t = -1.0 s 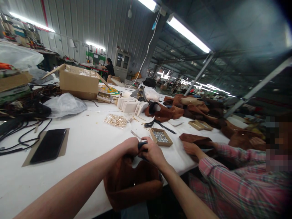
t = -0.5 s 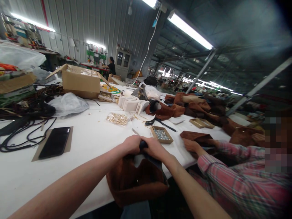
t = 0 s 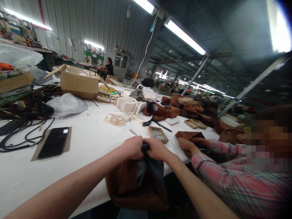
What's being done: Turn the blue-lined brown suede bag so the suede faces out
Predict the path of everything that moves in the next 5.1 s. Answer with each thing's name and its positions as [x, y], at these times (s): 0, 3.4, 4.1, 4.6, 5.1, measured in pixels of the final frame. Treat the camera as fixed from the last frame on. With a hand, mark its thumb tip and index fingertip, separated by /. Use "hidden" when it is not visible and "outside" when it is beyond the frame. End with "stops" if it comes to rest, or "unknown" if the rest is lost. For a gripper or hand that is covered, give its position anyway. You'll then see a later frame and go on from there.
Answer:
blue-lined brown suede bag: [137, 181] [121, 161] [119, 165] [117, 168] [120, 166]
left hand: [143, 156]/[142, 145] [107, 141]/[107, 147] unknown
right hand: [149, 151]/[142, 146] [139, 145]/[136, 145] unknown

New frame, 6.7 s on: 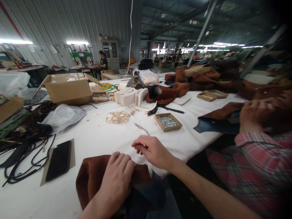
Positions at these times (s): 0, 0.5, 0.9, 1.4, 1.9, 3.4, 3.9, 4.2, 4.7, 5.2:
blue-lined brown suede bag: [116, 187] [118, 192] [118, 192] [121, 186] [118, 180] [118, 176] [117, 178] [116, 179] [114, 181] [119, 184]
left hand: [127, 171]/[135, 171] [132, 171]/[136, 174] [128, 172]/[135, 173] [126, 171]/[134, 169] [125, 162]/[134, 161] [145, 157]/[146, 157] unknown
right hand: [137, 144]/[132, 145] [142, 162]/[134, 163] [148, 164]/[133, 169] [150, 168]/[135, 169] [149, 123]/[144, 123] [154, 115]/[153, 116] [147, 140]/[144, 137] [146, 163]/[146, 158] [158, 212]/[149, 215] [149, 187]/[145, 190]

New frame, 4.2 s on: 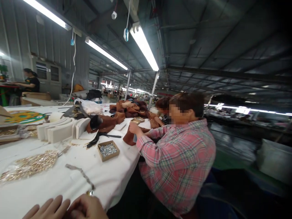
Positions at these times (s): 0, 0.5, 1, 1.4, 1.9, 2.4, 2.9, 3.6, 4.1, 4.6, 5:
right hand: [67, 216]/[70, 208] outside outside outside [88, 201]/[82, 202] outside outside outside outside outside/[60, 189] [65, 211]/[54, 201]

